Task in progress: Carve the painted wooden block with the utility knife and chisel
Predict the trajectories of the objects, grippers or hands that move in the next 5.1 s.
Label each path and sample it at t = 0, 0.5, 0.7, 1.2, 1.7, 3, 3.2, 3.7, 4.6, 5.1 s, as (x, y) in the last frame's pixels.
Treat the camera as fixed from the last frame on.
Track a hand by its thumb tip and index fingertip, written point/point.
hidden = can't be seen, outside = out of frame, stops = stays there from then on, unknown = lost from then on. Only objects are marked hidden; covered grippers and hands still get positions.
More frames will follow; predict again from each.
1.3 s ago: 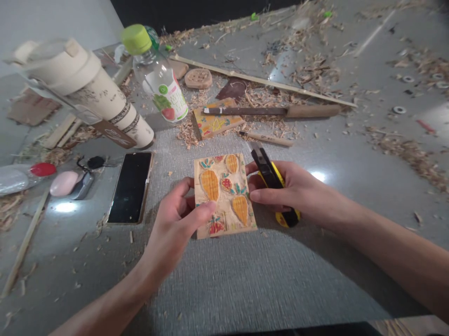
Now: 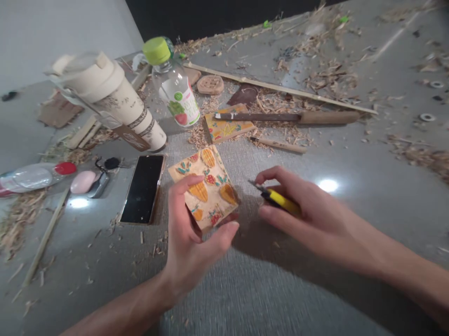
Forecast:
yellow and black utility knife: (279, 201) (247, 219) (250, 218) (252, 215) (251, 216) (259, 208) (260, 208) (260, 208) (257, 210) (255, 212)
left hand: (238, 218)/(200, 184) (239, 218)/(192, 180) (237, 217)/(194, 180) (237, 213)/(196, 194) (237, 212)/(194, 203) (218, 203)/(201, 178) (214, 199)/(195, 174) (215, 201)/(194, 177) (233, 214)/(196, 185) (236, 214)/(193, 188)
right hand: (256, 205)/(255, 194) (244, 229)/(243, 216) (244, 227)/(247, 217) (250, 221)/(249, 213) (253, 221)/(253, 219) (253, 214)/(257, 207) (254, 213)/(258, 205) (256, 214)/(257, 206) (257, 213)/(254, 207) (258, 217)/(255, 212)

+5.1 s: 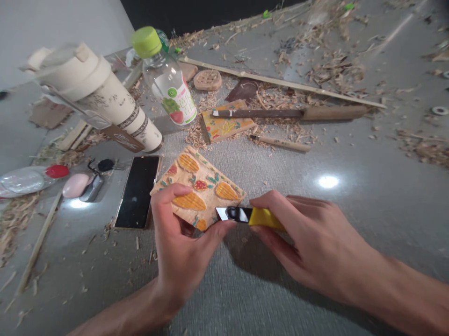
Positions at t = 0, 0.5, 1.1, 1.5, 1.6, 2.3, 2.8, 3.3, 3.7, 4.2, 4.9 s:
painted wooden block with carrot and strawberry carving: (198, 189) (197, 191) (198, 190) (200, 190) (200, 191) (198, 188) (199, 189) (204, 187) (205, 190) (210, 194) (198, 186)
yellow and black utility knife: (257, 217) (255, 218) (261, 218) (262, 219) (262, 219) (258, 219) (257, 219) (258, 212) (265, 205) (290, 165) (289, 156)
left hand: (236, 220)/(189, 193) (228, 214)/(187, 197) (233, 220)/(191, 193) (235, 221)/(194, 192) (236, 220)/(193, 192) (232, 215)/(187, 203) (229, 213)/(190, 201) (229, 214)/(189, 192) (229, 219)/(195, 190) (224, 214)/(196, 189) (214, 202)/(184, 182)
right hand: (260, 222)/(257, 218) (261, 222)/(257, 219) (258, 225)/(258, 217) (259, 225)/(258, 216) (259, 224)/(258, 216) (263, 222)/(260, 220) (261, 222)/(265, 229) (262, 217)/(264, 215) (260, 212)/(262, 205) (285, 167)/(287, 162) (286, 164)/(284, 156)

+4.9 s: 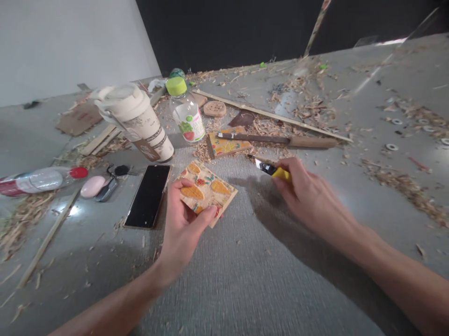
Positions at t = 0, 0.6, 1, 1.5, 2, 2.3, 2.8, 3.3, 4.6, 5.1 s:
painted wooden block with carrot and strawberry carving: (206, 190) (204, 192) (209, 198) (214, 200) (211, 199) (212, 199) (214, 203) (211, 203) stops
yellow and black utility knife: (277, 173) (258, 209) (258, 204) (263, 204) (264, 204) (264, 207) (264, 211) (266, 207) (312, 163) (262, 209)
left hand: (218, 204)/(194, 187) (217, 202)/(182, 180) (215, 199)/(205, 184) (217, 201)/(215, 191) (215, 198)/(208, 183) (214, 199)/(209, 184) (216, 203)/(210, 187) (215, 214)/(210, 197) (211, 205)/(200, 184) (213, 202)/(205, 180)
right hand: (275, 179)/(274, 173) (254, 197)/(266, 218) (255, 194)/(266, 211) (260, 191)/(272, 211) (261, 192)/(274, 213) (260, 193)/(273, 214) (262, 200)/(272, 216) (275, 184)/(283, 202) (311, 151)/(309, 181) (260, 195)/(273, 213)

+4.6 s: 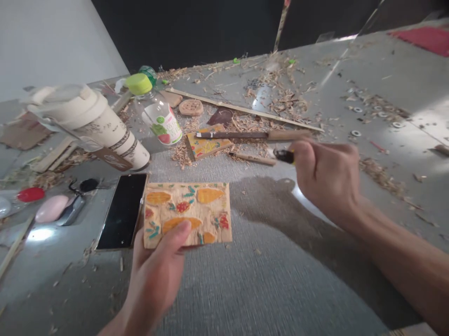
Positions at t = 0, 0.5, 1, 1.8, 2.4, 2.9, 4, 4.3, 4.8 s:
painted wooden block with carrot and strawberry carving: (187, 214) (188, 212) (188, 214) (187, 211) (194, 215) (206, 255) (193, 216) stops
yellow and black utility knife: (290, 156) (247, 209) (252, 197) (251, 202) (247, 208) (274, 167) (250, 192) (280, 166) (249, 206)
left hand: (189, 215)/(178, 191) (192, 211)/(182, 187) (193, 218)/(185, 200) (188, 210)/(177, 190) (196, 216)/(184, 195) (199, 261)/(184, 242) (198, 223)/(189, 207) stops
right hand: (287, 144)/(289, 174) (243, 195)/(258, 210) (251, 188)/(264, 200) (248, 186)/(263, 204) (247, 192)/(262, 208) (275, 156)/(288, 182) (264, 165)/(272, 182) (287, 147)/(297, 177) (244, 194)/(260, 208)

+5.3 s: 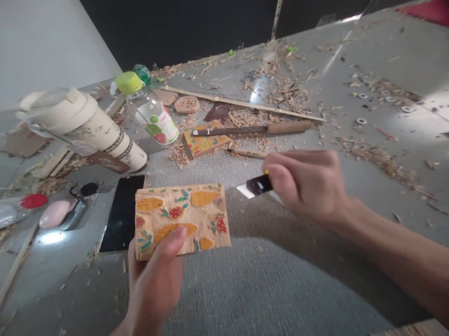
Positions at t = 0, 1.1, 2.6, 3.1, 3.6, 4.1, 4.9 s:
painted wooden block with carrot and strawberry carving: (182, 220) (184, 209) (203, 222) (200, 224) (200, 222) (201, 222) (184, 213)
yellow and black utility knife: (265, 183) (251, 173) (260, 165) (252, 173) (256, 174) (258, 174) (250, 203)
left hand: (188, 223)/(176, 207) (184, 214)/(176, 196) (200, 227)/(208, 227) (198, 223)/(207, 214) (199, 224)/(206, 213) (198, 222)/(203, 213) (199, 212)/(189, 186)
right hand: (273, 159)/(278, 183) (270, 140)/(282, 165) (260, 160)/(268, 169) (255, 168)/(253, 171) (252, 174)/(255, 172) (254, 176)/(253, 172) (242, 209)/(260, 209)

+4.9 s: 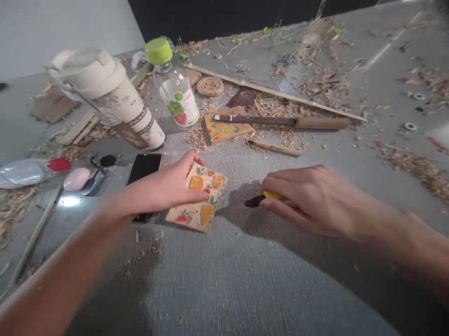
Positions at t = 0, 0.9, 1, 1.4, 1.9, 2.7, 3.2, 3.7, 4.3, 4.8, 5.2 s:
painted wooden block with carrot and strawberry carving: (198, 196) (213, 186) (213, 186) (212, 188) (214, 189) stops
yellow and black utility knife: (268, 196) (250, 208) (246, 210) (244, 212) (242, 212) (241, 213) (243, 210) (248, 210) (240, 215) stops
left hand: (213, 197)/(205, 171) (231, 214)/(206, 161) (231, 215)/(206, 161) (239, 219)/(204, 162) (234, 219)/(202, 161) (230, 216)/(204, 165) (232, 215)/(207, 165) (234, 218)/(211, 168) (235, 223)/(209, 169) (238, 223)/(208, 167) (235, 221)/(208, 169)
right hand: (260, 201)/(277, 204) (250, 211)/(259, 216) (248, 214)/(259, 220) (242, 220)/(260, 224) (239, 217)/(259, 223) (238, 218)/(256, 224) (240, 215)/(259, 220) (245, 212)/(263, 215) (238, 215)/(257, 222) stops

